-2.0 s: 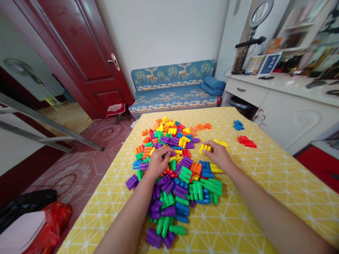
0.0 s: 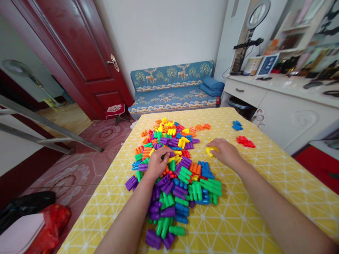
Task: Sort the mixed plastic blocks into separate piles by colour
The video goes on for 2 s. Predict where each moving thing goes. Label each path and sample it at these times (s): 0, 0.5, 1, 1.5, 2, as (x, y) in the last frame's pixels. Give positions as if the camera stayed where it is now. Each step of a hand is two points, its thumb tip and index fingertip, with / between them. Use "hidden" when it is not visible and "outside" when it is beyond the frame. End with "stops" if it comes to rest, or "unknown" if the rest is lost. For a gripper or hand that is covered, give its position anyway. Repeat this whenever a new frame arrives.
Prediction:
yellow plastic block: (183, 142) (183, 142) (183, 142) (182, 143) (191, 150)
right hand: (212, 150)/(207, 147) (210, 149)/(205, 147) (191, 151)/(185, 144) (182, 148)/(181, 140) (192, 147)/(193, 146)

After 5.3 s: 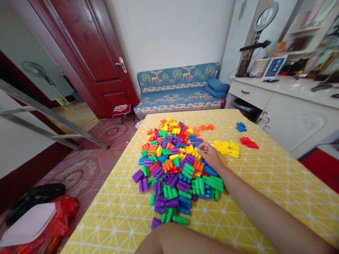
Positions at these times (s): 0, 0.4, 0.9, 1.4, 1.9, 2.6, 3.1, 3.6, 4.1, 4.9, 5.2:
yellow plastic block: (193, 151) (193, 152) (193, 152) (194, 155) (209, 144) (216, 147) (216, 147) (216, 147) hidden hidden hidden
blue plastic block: (193, 138) (193, 138) (192, 142) (187, 149) (181, 149) (187, 152) stops
purple plastic block: (189, 159) (189, 159) (189, 159) (189, 159) (189, 159) (189, 159) (192, 154) (188, 153) (197, 146) (195, 150) (197, 150)
right hand: (198, 150)/(199, 150) (197, 150)/(199, 149) (198, 153)/(197, 147) (191, 158)/(189, 154) (208, 142)/(209, 140) (194, 157)/(193, 154) (188, 159)/(187, 157) (187, 158)/(186, 156) (200, 147)/(200, 144) (196, 152)/(195, 149) (195, 152)/(193, 145)

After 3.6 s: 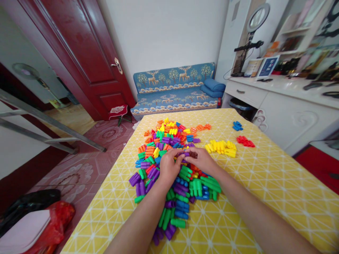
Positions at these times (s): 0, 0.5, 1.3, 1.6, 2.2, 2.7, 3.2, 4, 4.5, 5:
purple plastic block: (185, 154) (194, 146) (193, 150) (195, 150) hidden hidden hidden hidden hidden hidden
blue plastic block: hidden hidden hidden hidden (190, 138) (188, 139) (233, 130) (228, 127) (225, 125) (225, 125)
left hand: (183, 155)/(185, 152) (181, 153)/(185, 151) (141, 151)/(139, 149) (157, 148)/(154, 141) (176, 151)/(175, 145) stops
right hand: (185, 158)/(183, 156) (197, 147)/(197, 144) (193, 152)/(192, 149) (192, 153)/(191, 145) (193, 143)/(189, 139) (185, 142)/(184, 138) (233, 126)/(234, 130) unknown

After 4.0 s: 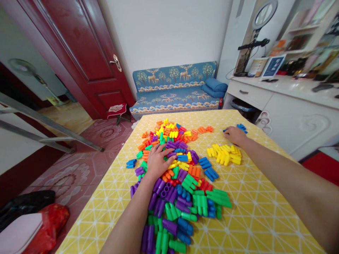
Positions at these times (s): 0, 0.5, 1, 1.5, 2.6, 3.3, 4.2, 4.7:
purple plastic block: hidden hidden (238, 140) (235, 134) (202, 164) (204, 166) (203, 167) (201, 167)
left hand: (174, 156)/(173, 150) (175, 156)/(174, 150) (175, 156)/(173, 150) (175, 157)/(173, 150) (174, 156)/(173, 150) (174, 156)/(173, 150) (173, 157)/(171, 155) (170, 156)/(169, 156)

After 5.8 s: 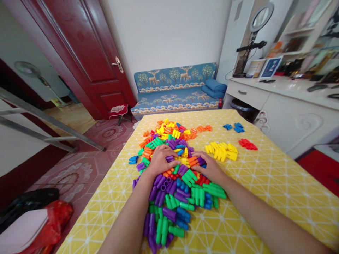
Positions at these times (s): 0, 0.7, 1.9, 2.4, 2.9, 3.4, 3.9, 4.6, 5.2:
orange plastic block: (193, 162) (196, 158) (181, 160) stops
left hand: (180, 162)/(178, 158) (177, 156)/(173, 158) (176, 155)/(176, 157) (176, 155)/(176, 157) (177, 156)/(176, 157) (178, 158)/(177, 158) (178, 157)/(176, 158) (176, 155)/(176, 157) (176, 155)/(176, 157)
right hand: (193, 167)/(192, 157) (197, 160)/(199, 156) (194, 154)/(187, 146) (190, 154)/(189, 148) (191, 156)/(191, 153) (194, 155)/(191, 151) (193, 156)/(191, 152) (193, 155)/(190, 150) (193, 155)/(190, 148)

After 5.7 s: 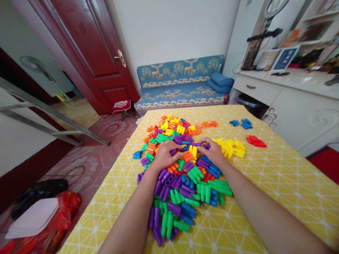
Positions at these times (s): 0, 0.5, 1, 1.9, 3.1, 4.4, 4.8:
purple plastic block: hidden (186, 150) (205, 139) (256, 163) (244, 175) (246, 180) (246, 180)
purple plastic block: (204, 146) (197, 149) (216, 146) (276, 170) (262, 174) (216, 124) (241, 152)
right hand: (198, 147)/(199, 144) (190, 151)/(189, 147) (208, 139)/(209, 136) (257, 159)/(253, 156) (242, 168)/(244, 172) (211, 115)/(215, 116) (245, 137)/(233, 140)

